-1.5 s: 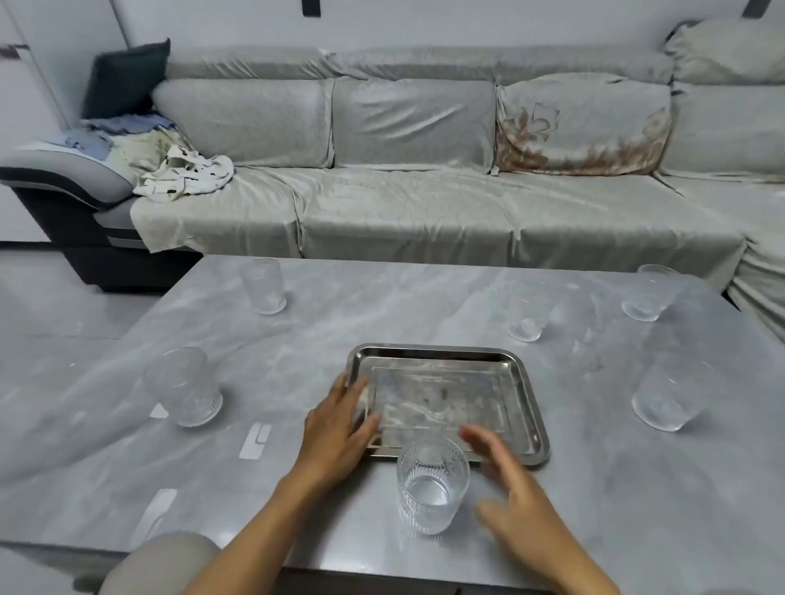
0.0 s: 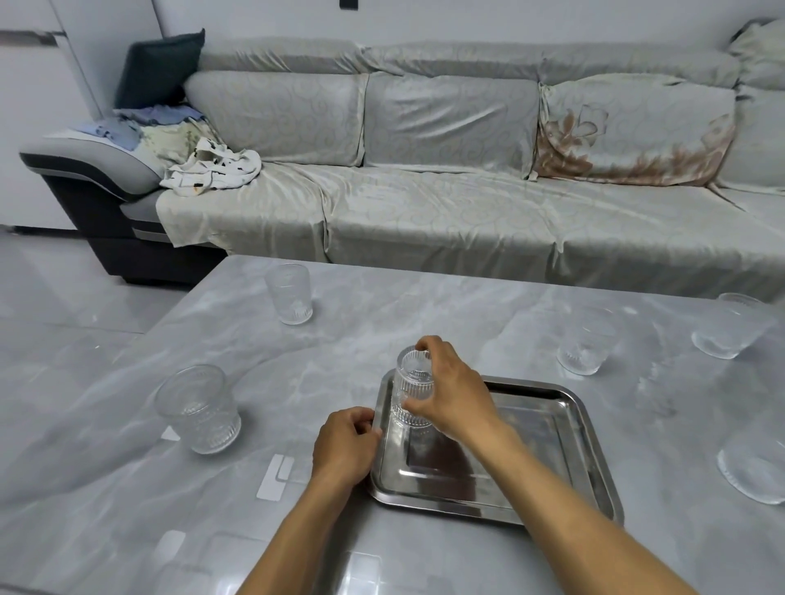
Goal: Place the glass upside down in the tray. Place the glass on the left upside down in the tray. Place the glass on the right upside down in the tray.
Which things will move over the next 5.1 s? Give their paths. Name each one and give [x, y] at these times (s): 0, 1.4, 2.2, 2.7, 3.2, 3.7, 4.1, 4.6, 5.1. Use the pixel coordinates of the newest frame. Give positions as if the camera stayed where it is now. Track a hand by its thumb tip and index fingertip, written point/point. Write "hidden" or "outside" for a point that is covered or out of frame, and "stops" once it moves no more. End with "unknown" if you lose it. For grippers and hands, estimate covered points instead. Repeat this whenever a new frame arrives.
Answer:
clear ribbed glass: [201, 410] [456, 424] [478, 397] [473, 394] [487, 394] stops
clear ribbed glass: [761, 461] [761, 461] [761, 461] [761, 461] [688, 449] [601, 435] [504, 424] [569, 408] [530, 401]
left hand: [381, 428]/[390, 424] [449, 471]/[414, 382] [371, 450]/[391, 437] [375, 447]/[392, 433] [437, 456]/[450, 423] [554, 468]/[533, 420] [564, 438]/[503, 389] [505, 417]/[503, 374] [468, 417]/[479, 373]
right hand: [402, 405]/[417, 352] [469, 405]/[468, 389] [460, 411]/[479, 354] [453, 409]/[485, 345] [712, 457]/[761, 400] [642, 420]/[652, 433] [567, 476]/[555, 400] [544, 429]/[590, 373] [511, 421]/[547, 370]

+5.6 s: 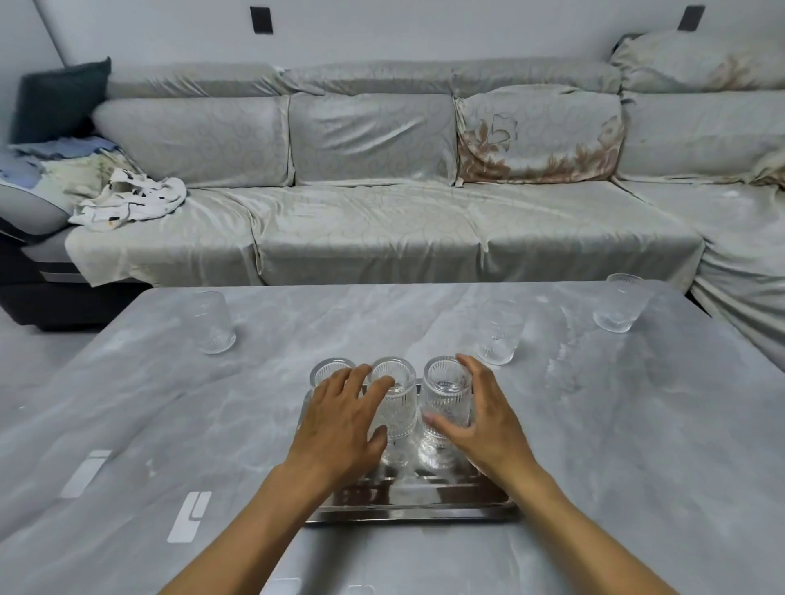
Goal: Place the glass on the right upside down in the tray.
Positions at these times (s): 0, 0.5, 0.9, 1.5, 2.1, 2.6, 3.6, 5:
clear ribbed glass: [498, 335] [507, 336] [479, 365] [328, 439] [331, 453] [328, 455] [328, 448] [328, 448]
clear ribbed glass: [621, 302] [621, 302] [621, 302] [621, 302] [621, 302] [621, 302] [624, 289] [400, 422]
left hand: [386, 420]/[387, 374] [388, 390]/[378, 369] [397, 377]/[382, 364] [327, 436]/[292, 401] [354, 470]/[323, 412] [350, 455]/[307, 394] [530, 329]/[519, 293] [415, 451]/[393, 389]
right hand: [434, 403]/[462, 355] [510, 351]/[513, 349] [497, 400]/[511, 409] [370, 486]/[376, 455] [420, 493]/[414, 460] [418, 486]/[410, 458] [619, 320]/[625, 287] [381, 462]/[408, 399]

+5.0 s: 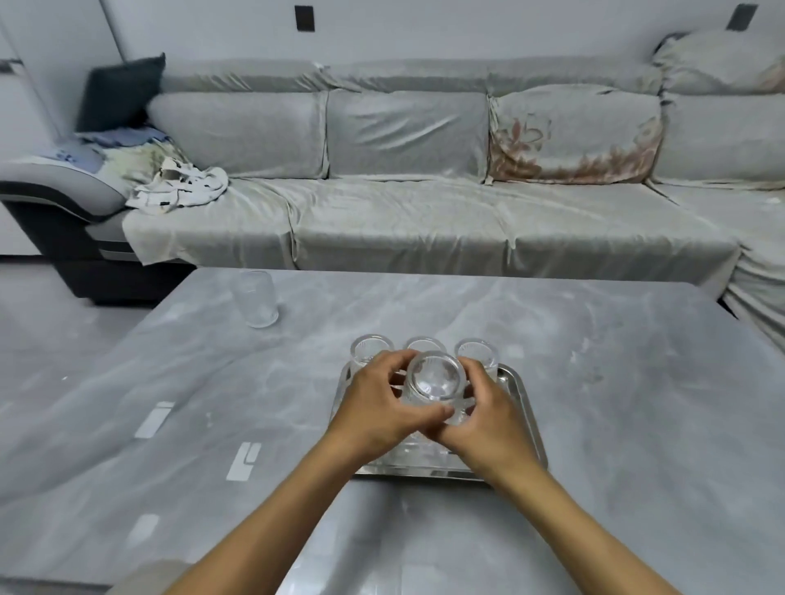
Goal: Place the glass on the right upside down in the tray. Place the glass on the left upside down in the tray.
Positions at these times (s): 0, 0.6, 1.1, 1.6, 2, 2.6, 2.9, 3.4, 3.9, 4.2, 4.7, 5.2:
clear ribbed glass: [434, 388] [429, 419] stops
clear ribbed glass: [256, 299] [256, 299] [256, 299] [256, 299] [256, 299] [254, 300] [302, 273] [470, 319] [509, 408] [488, 422] stops
left hand: [449, 410]/[430, 358] [372, 447]/[363, 386] [376, 450]/[364, 387] [376, 451]/[364, 391] [300, 379]/[298, 339] [252, 315]/[253, 311] [302, 288]/[293, 290] [458, 356]/[449, 356] [352, 396]/[359, 381] [365, 419]/[355, 386] stops
right hand: [418, 419]/[443, 368] [411, 438]/[442, 382] [410, 439]/[442, 383] [409, 440]/[444, 382] [372, 384]/[403, 336] [345, 375]/[356, 332] [403, 310]/[414, 292] [497, 311]/[477, 321] [487, 419]/[525, 375] [465, 435]/[499, 385] [461, 437]/[496, 384] [457, 446]/[500, 382]

